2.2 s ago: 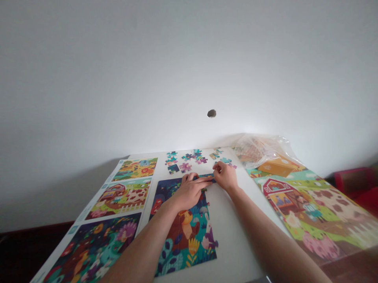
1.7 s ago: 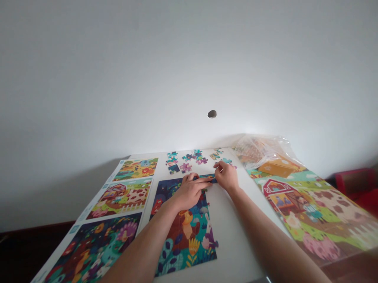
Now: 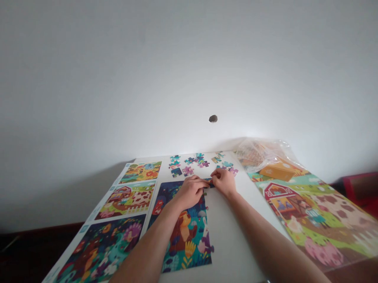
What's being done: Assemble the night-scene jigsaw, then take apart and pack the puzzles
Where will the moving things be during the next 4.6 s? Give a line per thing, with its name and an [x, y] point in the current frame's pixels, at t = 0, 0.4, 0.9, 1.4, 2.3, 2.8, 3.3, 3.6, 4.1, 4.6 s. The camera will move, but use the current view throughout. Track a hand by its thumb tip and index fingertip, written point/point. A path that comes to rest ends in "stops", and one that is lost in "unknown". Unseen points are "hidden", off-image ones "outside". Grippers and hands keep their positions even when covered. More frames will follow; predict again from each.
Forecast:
dark blue corner puzzle piece: [177, 172] [176, 171] [177, 170] [177, 171] [178, 172] [184, 171] [184, 171] [184, 174] hidden hidden
pink and purple puzzle piece: [188, 171] [188, 171] [188, 171] [188, 171] [196, 172] [195, 173] [195, 173] [195, 173] [193, 173] [189, 171]
teal and white patterned puzzle piece: [219, 167] [219, 167] [219, 167] [219, 167] [207, 172] [205, 171] [207, 172] [207, 172] [209, 169] [215, 167]
left hand: [202, 187]/[212, 187] [187, 176]/[188, 170] [189, 177]/[187, 177] [189, 177]/[188, 179] [194, 180]/[196, 175] [183, 178]/[181, 169] [182, 178]/[180, 169] [184, 178]/[183, 170] [194, 179]/[195, 174] [190, 177]/[192, 175]
right hand: [216, 178]/[211, 177] [216, 176]/[212, 177] [209, 183]/[204, 184] [222, 174]/[222, 170] [212, 175]/[209, 173] [212, 176]/[207, 174] [214, 177]/[208, 173] [213, 178]/[207, 173] [205, 178]/[205, 172] [205, 177]/[204, 177]

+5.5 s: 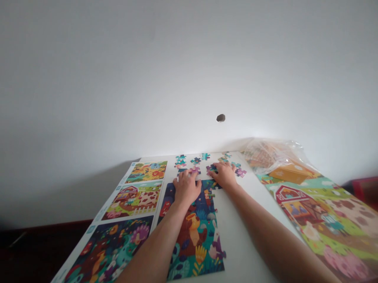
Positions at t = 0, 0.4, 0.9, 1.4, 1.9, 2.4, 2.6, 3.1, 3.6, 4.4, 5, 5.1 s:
blue, purple and green puzzle piece: [211, 167] [209, 163] [204, 168] [204, 170] [200, 173] [201, 171] [201, 171] [202, 169] [203, 170] [198, 172] stops
left hand: [198, 180]/[198, 174] [200, 179]/[199, 171] [201, 176]/[199, 164] [202, 176]/[200, 161] [195, 177]/[196, 163] [199, 178]/[197, 162] [200, 177]/[197, 162] [199, 177]/[198, 161] [199, 178]/[199, 162] [194, 179]/[193, 165] [194, 180]/[199, 175] [196, 181]/[200, 177]
right hand: [210, 171]/[213, 166] [211, 166]/[211, 168] [206, 170]/[207, 179] [208, 170]/[208, 178] [203, 174]/[206, 182] [205, 171]/[206, 179] [205, 171]/[207, 179] [205, 171]/[206, 172] [207, 170]/[207, 172] [252, 154]/[247, 155] [237, 160]/[235, 160] [232, 166]/[231, 162]

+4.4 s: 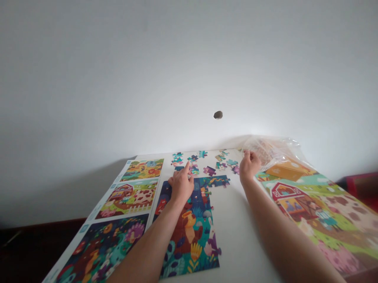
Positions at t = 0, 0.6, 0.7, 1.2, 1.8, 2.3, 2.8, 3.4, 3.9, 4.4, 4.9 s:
dark blue corner puzzle piece: [179, 169] [179, 169] [179, 169] [179, 169] [179, 169] [179, 169] [180, 170] [183, 172] [185, 172] [197, 168] [233, 170]
left hand: [191, 176]/[190, 162] [191, 178]/[196, 173] [192, 178]/[197, 175] [200, 180]/[206, 175] [210, 190]/[213, 185] [208, 189]/[211, 186] [190, 177]/[190, 170] [184, 176]/[182, 170] [184, 176]/[184, 169] [193, 170]/[192, 160] [207, 186]/[213, 186]
right hand: [248, 152]/[244, 152] [234, 158]/[232, 157] [229, 163]/[228, 160] [222, 167]/[223, 164] [204, 175]/[198, 175] [203, 176]/[196, 176] [207, 173]/[204, 172] [205, 175]/[203, 176] [204, 175]/[202, 176] [201, 170]/[202, 173] [239, 167]/[234, 164]

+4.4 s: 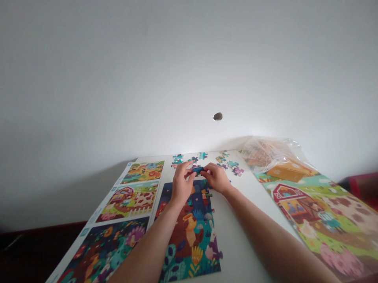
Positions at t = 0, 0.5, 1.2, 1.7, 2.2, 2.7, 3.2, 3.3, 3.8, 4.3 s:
dark blue corner puzzle piece: [198, 170] [234, 172] [234, 180] [233, 180] [234, 180] [233, 180] [232, 180] [232, 180] hidden hidden
left hand: [194, 172]/[193, 161] [208, 188]/[213, 187] [208, 187]/[213, 186] [208, 187]/[213, 187] [207, 188]/[217, 187] [207, 188]/[218, 188] [207, 188]/[217, 188] [207, 188]/[217, 188] [191, 179]/[200, 173] [192, 179]/[196, 174]
right hand: [202, 172]/[203, 175] [239, 169]/[235, 166] [239, 180]/[235, 177] [232, 179]/[234, 176] [233, 179]/[234, 176] [233, 177]/[232, 176] [234, 178]/[231, 178] [234, 178]/[231, 179] [230, 176]/[227, 175] [215, 183]/[213, 176]

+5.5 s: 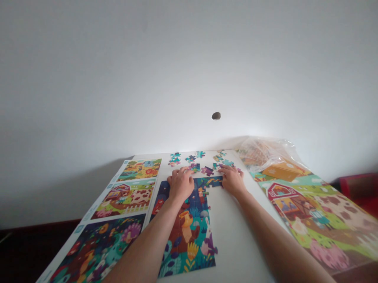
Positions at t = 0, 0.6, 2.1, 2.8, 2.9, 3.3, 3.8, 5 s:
light teal puzzle piece: [228, 164] [225, 164] [221, 164] [220, 167] [220, 167] [219, 168] [218, 170] [212, 174]
left hand: [190, 178]/[194, 173] [192, 179]/[200, 173] [194, 179]/[203, 177] [194, 179]/[203, 177] [194, 179]/[204, 177] [194, 179]/[203, 176] [194, 179]/[203, 176] [206, 182]/[207, 165]
right hand: [226, 176]/[218, 171] [235, 174]/[228, 167] [219, 173]/[218, 168] [222, 172]/[219, 168] [222, 172]/[219, 166] [220, 172]/[218, 166] [219, 173]/[216, 168] [215, 171]/[213, 165]

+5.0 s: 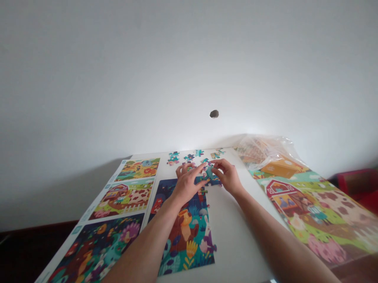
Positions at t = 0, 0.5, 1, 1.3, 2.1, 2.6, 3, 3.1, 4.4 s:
light teal puzzle piece: [211, 172] [211, 174] [213, 220] [215, 222] stops
left hand: [205, 180]/[205, 163] [205, 180]/[206, 167] [195, 179]/[204, 165] [196, 178]/[205, 168] [192, 216]/[198, 219] [192, 212]/[198, 212] [195, 209]/[204, 211] [195, 209]/[205, 211] [194, 214]/[208, 214]
right hand: [213, 169]/[212, 163] [213, 170]/[210, 165] [213, 215]/[212, 212] [215, 217]/[213, 213] [215, 214]/[212, 211] stops

